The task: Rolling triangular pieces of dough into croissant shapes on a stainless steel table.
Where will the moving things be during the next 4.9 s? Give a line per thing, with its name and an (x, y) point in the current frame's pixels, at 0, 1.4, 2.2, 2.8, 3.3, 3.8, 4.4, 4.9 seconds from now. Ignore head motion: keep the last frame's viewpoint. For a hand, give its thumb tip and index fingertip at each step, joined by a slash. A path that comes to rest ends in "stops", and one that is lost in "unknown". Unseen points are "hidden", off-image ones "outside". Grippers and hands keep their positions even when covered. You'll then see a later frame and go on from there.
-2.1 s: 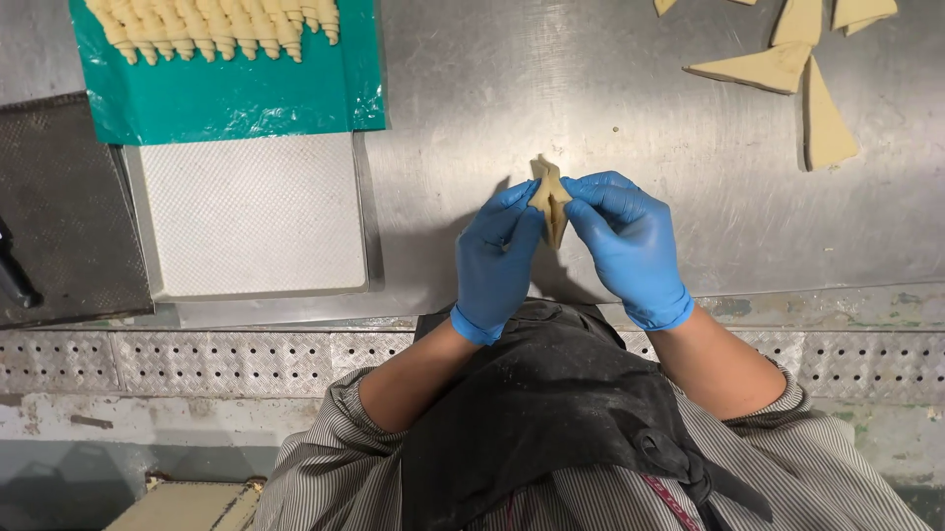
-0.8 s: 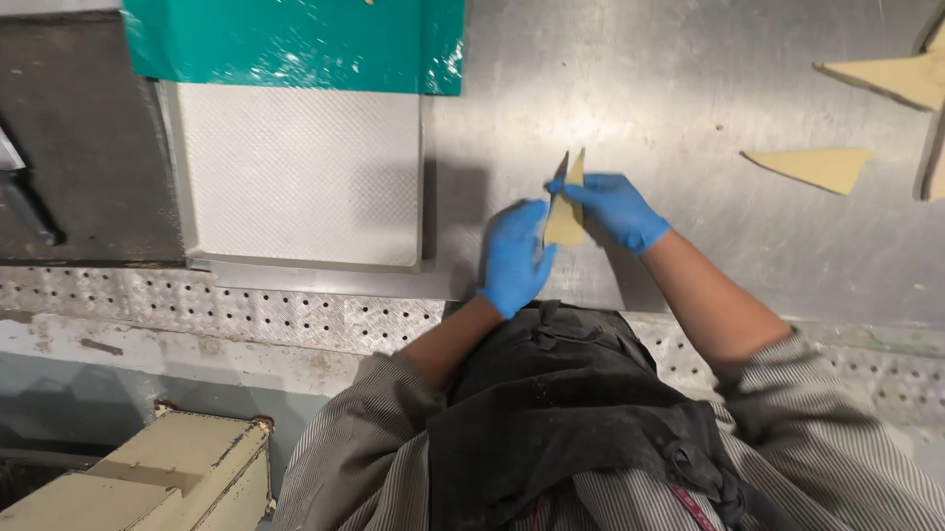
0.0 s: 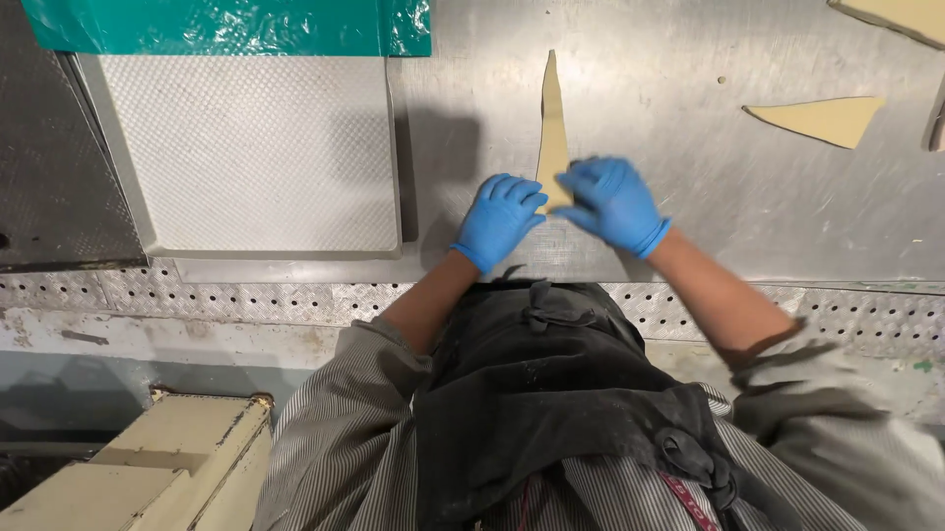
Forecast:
dough triangle for a croissant: (554, 155) (542, 158) (560, 200) (675, 231) (772, 233) (877, 285) outside outside
left hand: (540, 221)/(542, 194) (529, 212)/(527, 171) (542, 196)/(549, 175) (636, 227)/(649, 216) (751, 221)/(765, 212) (853, 235)/(863, 229) outside outside
right hand: (555, 200)/(558, 173) (541, 227)/(549, 180) (585, 198)/(557, 189) (756, 248)/(711, 212) (888, 271)/(828, 225) outside/(942, 251) outside outside

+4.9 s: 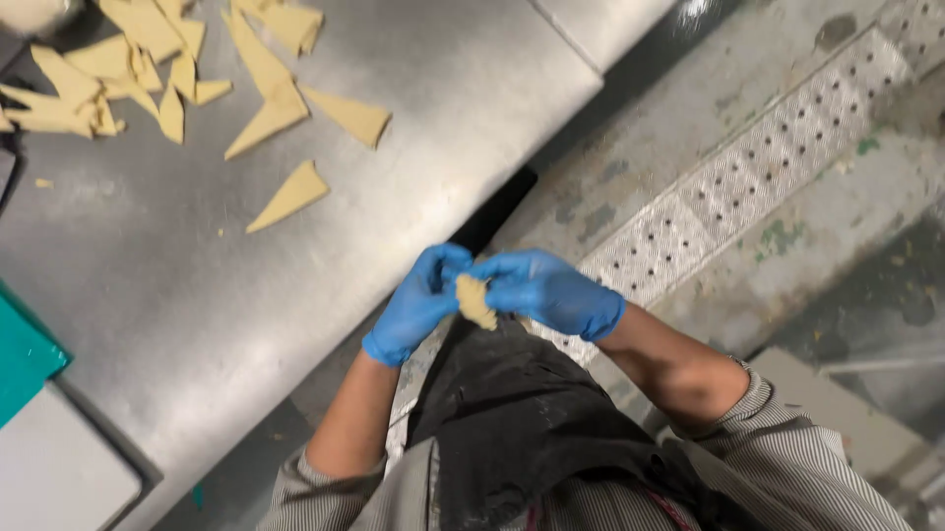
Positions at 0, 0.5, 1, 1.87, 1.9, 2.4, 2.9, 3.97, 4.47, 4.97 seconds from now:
dough triangle for a croissant: (474, 301) (433, 98) (312, 188) stops
small stack of dough triangles: hidden hidden (424, 1) (422, 64) (416, 60) outside hidden hidden hidden hidden
left hand: (469, 293)/(466, 255) (402, 120)/(396, 111) (418, 17)/(398, 31) (425, 57)/(411, 65) (420, 55)/(406, 63) outside (451, 12)/(424, 31) outside outside outside
right hand: (490, 288)/(469, 273) (443, 91)/(439, 88) outside outside outside outside outside outside outside outside

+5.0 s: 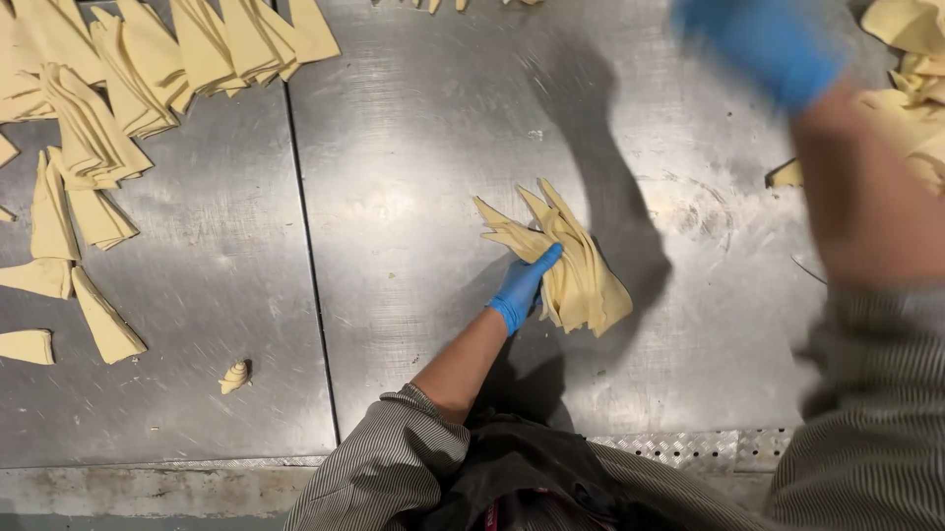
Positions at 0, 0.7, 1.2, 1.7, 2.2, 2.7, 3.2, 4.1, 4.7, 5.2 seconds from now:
dough triangle: (27, 347) (27, 347) (27, 347) (27, 347) (27, 347) (27, 347) (27, 347) outside outside outside
dough triangle for a croissant: (108, 324) (108, 324) (108, 324) (108, 324) (108, 324) (115, 319) outside outside outside outside
stack of dough triangles: (573, 263) (585, 166) outside hidden hidden hidden hidden hidden hidden hidden
stack of dough triangles: (585, 96) outside outside hidden hidden hidden hidden hidden hidden hidden
left hand: (557, 243)/(559, 247) (553, 208)/(519, 169) (419, 333)/(401, 317) (324, 338)/(292, 330) (204, 414)/(196, 394) (153, 429)/(142, 403) (40, 417)/(70, 383) (49, 330)/(69, 296) outside/(8, 370) outside
right hand: (682, 74)/(669, 65) (619, 141)/(586, 130) unknown

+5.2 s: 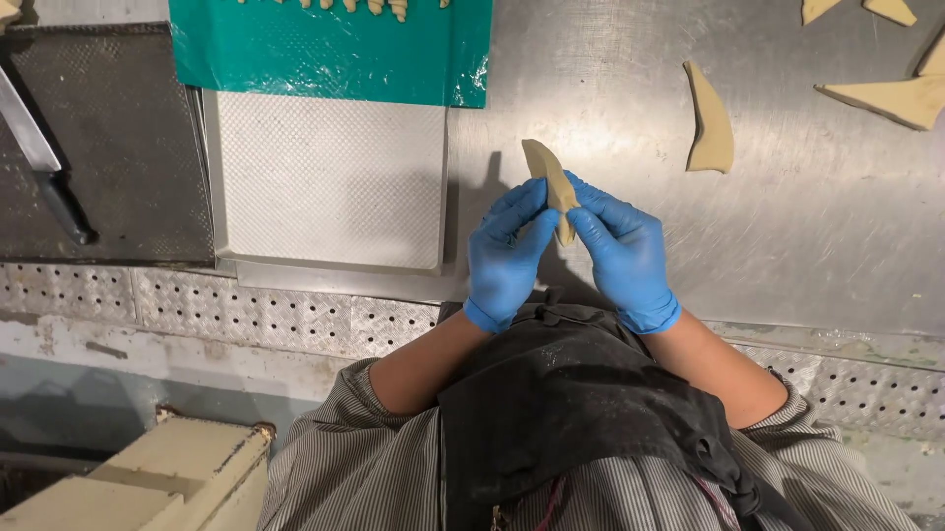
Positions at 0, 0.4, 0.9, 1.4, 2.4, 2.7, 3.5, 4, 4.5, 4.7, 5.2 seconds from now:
dough triangle for a croissant: (554, 184) (603, 191) (666, 168) (718, 170) (600, 218) (598, 190) (596, 183) (600, 169) (597, 176) (601, 166) (600, 203)
dough triangle: hidden hidden (587, 188) (576, 15) stops
left hand: (553, 222)/(545, 190) (570, 221)/(573, 189) (572, 176)/(582, 171) (579, 84)/(586, 85) (558, 225)/(545, 213) (592, 287)/(600, 235) (565, 249)/(563, 233) (563, 251)/(577, 215) (564, 227)/(571, 186) (546, 228)/(540, 184) (566, 214)/(556, 185)
right hand: (576, 217)/(569, 193) (604, 217)/(595, 202) (649, 183)/(645, 169) (695, 189)/(696, 182) (589, 206)/(580, 202) (592, 161)/(581, 157) (587, 248)/(591, 226) (574, 261)/(591, 219) (573, 241)/(582, 198) (572, 236)/(574, 197) (611, 198)/(587, 185)

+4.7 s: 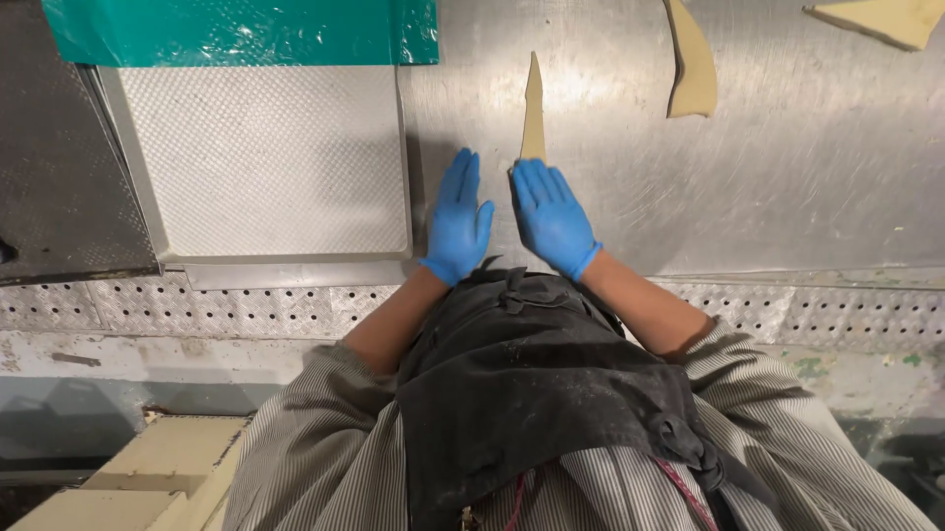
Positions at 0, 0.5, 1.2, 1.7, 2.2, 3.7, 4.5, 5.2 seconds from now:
dough triangle: (691, 66) (691, 66) (691, 66) (691, 66) (691, 66) (704, 54) (849, 82) (676, 166)
dough triangle for a croissant: (532, 140) (533, 182) (550, 214) (538, 217) (508, 200) hidden hidden hidden
dough triangle for a croissant: hidden hidden hidden hidden hidden hidden (820, 97) (656, 169)
left hand: (492, 207)/(479, 160) (505, 194)/(493, 162) (483, 224)/(494, 202) (477, 219)/(486, 201) (466, 197)/(481, 179) outside (764, 121)/(774, 95) (643, 184)/(644, 173)
right hand: (522, 212)/(519, 170) (549, 174)/(525, 159) (564, 221)/(540, 184) (545, 227)/(521, 189) (523, 204)/(500, 173) (710, 63)/(732, 54) (851, 97)/(854, 75) (689, 170)/(676, 158)

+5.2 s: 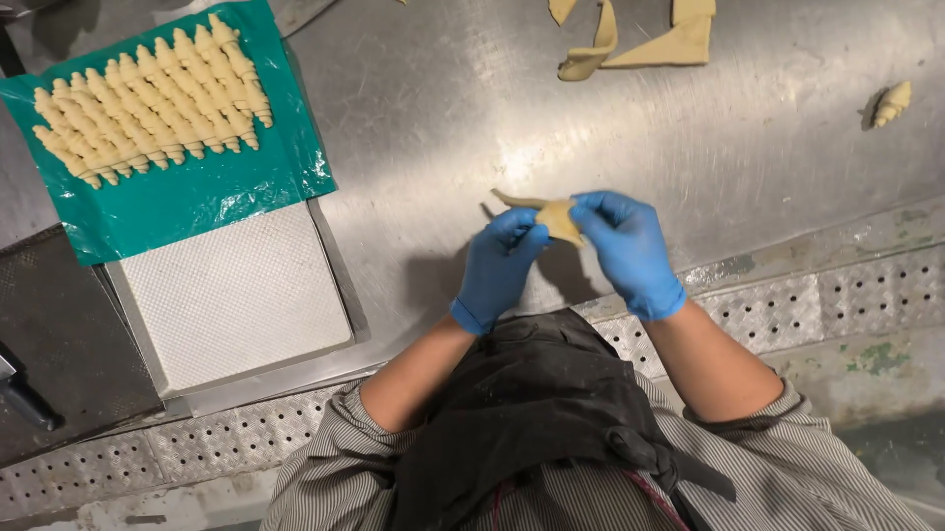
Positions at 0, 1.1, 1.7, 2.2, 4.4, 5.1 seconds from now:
dough triangle: (555, 217) (643, 174) stops
dough triangle for a croissant: (552, 220) (503, 229) (475, 235) (483, 239) (501, 239) (475, 265)
left hand: (542, 235)/(545, 226) (456, 270)/(436, 248) (514, 314)/(505, 266) (488, 286)/(485, 272) (471, 250)/(467, 245) (426, 278)/(436, 258)
right hand: (577, 214)/(569, 207) (502, 207)/(490, 210) (462, 185)/(463, 169) (506, 283)/(498, 268) (530, 252)/(506, 235) (485, 272)/(459, 244)

